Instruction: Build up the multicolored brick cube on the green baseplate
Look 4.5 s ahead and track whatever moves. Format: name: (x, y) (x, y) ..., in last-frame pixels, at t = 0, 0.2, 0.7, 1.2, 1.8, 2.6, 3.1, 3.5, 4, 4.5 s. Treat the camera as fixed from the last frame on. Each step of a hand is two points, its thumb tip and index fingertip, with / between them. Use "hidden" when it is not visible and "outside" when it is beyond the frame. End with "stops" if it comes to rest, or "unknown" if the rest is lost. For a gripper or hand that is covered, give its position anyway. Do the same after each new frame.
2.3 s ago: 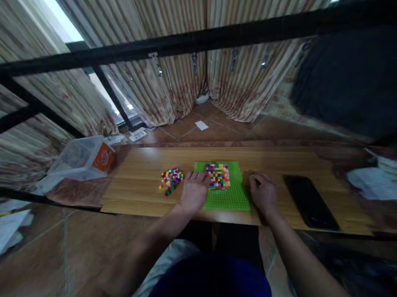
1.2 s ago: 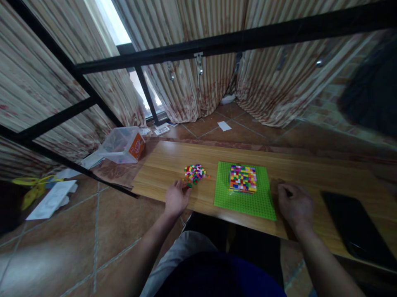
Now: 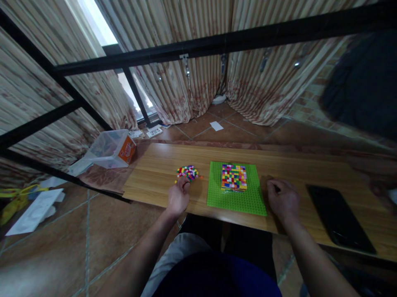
small green brick: hidden hidden (209, 196) (220, 193) (235, 188) (228, 177) (227, 176) (227, 177) hidden hidden
left hand: (187, 185)/(191, 187) (190, 184)/(194, 185) (206, 194)/(210, 191) (203, 214)/(205, 212) (182, 193)/(187, 193) (182, 189)/(186, 190) (182, 189)/(187, 190) (184, 189)/(187, 189) (206, 201)/(205, 206) (209, 197)/(212, 207)
right hand: (270, 183)/(267, 184) (269, 183)/(267, 185) (227, 200)/(223, 191) (201, 221)/(199, 224) (237, 189)/(236, 186) (230, 176)/(228, 176) (229, 175)/(229, 171) (229, 176)/(229, 175) (208, 207)/(204, 201) (214, 204)/(209, 201)

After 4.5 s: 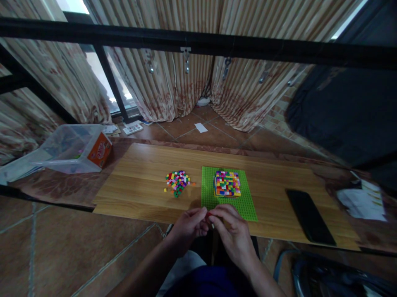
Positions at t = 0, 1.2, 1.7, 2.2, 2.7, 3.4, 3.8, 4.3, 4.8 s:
small red brick: (208, 214) (228, 186) (227, 183) (227, 182) hidden hidden hidden hidden hidden
small orange brick: (194, 183) (194, 183) (194, 183) (194, 183) (194, 183) (194, 186) (206, 197) (229, 186) (226, 186)
left hand: (208, 209)/(210, 219) (173, 198)/(175, 198) (173, 199)/(176, 198) (173, 199)/(176, 199) (166, 197)/(167, 191) (168, 193)/(173, 191) (171, 192)/(172, 191) stops
right hand: (213, 217)/(207, 214) (229, 188)/(228, 187) (230, 184)/(230, 184) (229, 184)/(228, 183) (229, 184)/(229, 183) (195, 187)/(191, 188) (208, 199)/(205, 198) (231, 186)/(229, 184) (228, 186)/(228, 185)

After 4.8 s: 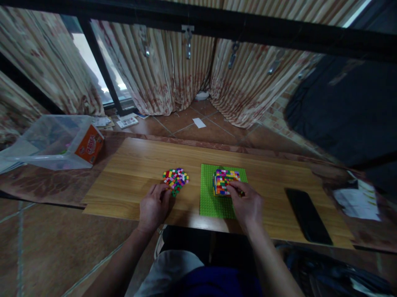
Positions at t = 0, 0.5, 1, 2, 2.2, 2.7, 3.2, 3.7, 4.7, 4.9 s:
small yellow brick: hidden hidden hidden (202, 209) (207, 209) (232, 187) (230, 187) (234, 186) hidden hidden
left hand: (169, 191)/(169, 189) (169, 191)/(169, 189) (170, 191)/(169, 189) (202, 212)/(200, 197) (205, 210)/(203, 202) (179, 199)/(179, 193) (178, 198)/(179, 194) (178, 198)/(180, 195) (174, 198)/(177, 194) (162, 192)/(164, 182)
right hand: (230, 186)/(229, 185) (232, 184)/(231, 182) (231, 183)/(232, 183) (206, 211)/(197, 206) (210, 212)/(204, 209) (235, 186)/(233, 187) (232, 186)/(232, 187) (237, 185)/(234, 186) (234, 186)/(232, 187) (202, 197)/(198, 191)

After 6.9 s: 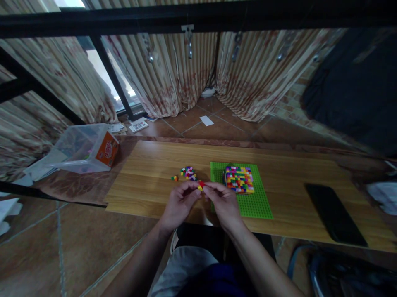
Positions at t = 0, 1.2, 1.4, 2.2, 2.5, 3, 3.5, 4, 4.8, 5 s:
small red brick: (202, 184) (249, 181) (247, 179) (246, 178) (245, 180) (247, 177) (246, 177) (246, 183) (261, 183) (257, 181)
small yellow brick: (200, 188) (203, 201) stops
left hand: (203, 191)/(203, 189) (207, 203)/(203, 204) (206, 202)/(203, 203) (206, 202)/(205, 203) (205, 203)/(204, 204) stops
right hand: (204, 188)/(202, 186) (251, 183)/(247, 183) (249, 182)/(246, 182) (249, 180)/(244, 180) (246, 181)/(243, 180) (250, 179)/(248, 177) (246, 178)/(247, 177) (241, 188)/(244, 185) (264, 187)/(256, 182) (261, 185)/(255, 181)

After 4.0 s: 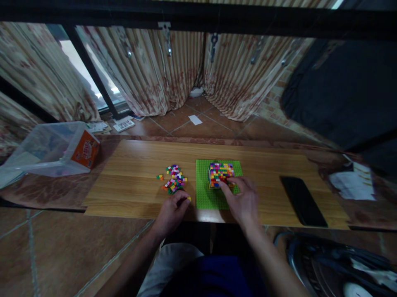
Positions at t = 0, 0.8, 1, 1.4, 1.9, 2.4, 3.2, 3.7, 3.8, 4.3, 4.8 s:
small red brick: (227, 179) (241, 177) (238, 177) (232, 175) (231, 173) (232, 174) hidden hidden hidden hidden hidden
small yellow brick: (189, 199) (189, 199) (189, 198) (189, 199) (189, 199) (189, 199) (218, 208) (244, 185) (240, 179) (234, 178) (236, 179)
left hand: (190, 201)/(190, 204) (189, 200)/(191, 203) (190, 200)/(190, 204) (189, 201)/(190, 204) (189, 201)/(190, 204) (189, 200)/(191, 203) (219, 209)/(220, 200) (206, 208)/(205, 203) (196, 206)/(194, 202) (188, 204)/(188, 200) (186, 205)/(187, 201)
right hand: (222, 183)/(226, 181) (243, 181)/(237, 177) (240, 179)/(236, 177) (234, 178)/(230, 177) (231, 176)/(231, 175) (231, 176)/(231, 175) (220, 216)/(215, 203) (243, 189)/(240, 183) (239, 181)/(236, 178) (234, 179)/(231, 175) (238, 176)/(232, 177)

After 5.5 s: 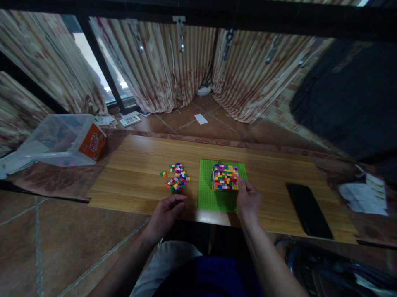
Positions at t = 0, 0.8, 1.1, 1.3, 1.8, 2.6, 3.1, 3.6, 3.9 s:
small lime green brick: hidden hidden hidden hidden hidden (200, 191) (241, 183) (233, 181) (235, 181)
left hand: (188, 204)/(188, 200) (158, 191)/(162, 182) (158, 185)/(162, 175) (155, 180)/(159, 169) (181, 169)/(184, 162) (175, 171)/(179, 166) (176, 170)/(179, 168) stops
right hand: (239, 178)/(234, 180) (188, 194)/(183, 190) (185, 189)/(181, 188) (185, 189)/(182, 190) (188, 190)/(181, 191) (206, 196)/(198, 193) (245, 187)/(240, 182) (236, 184)/(233, 180) (236, 183)/(236, 178)

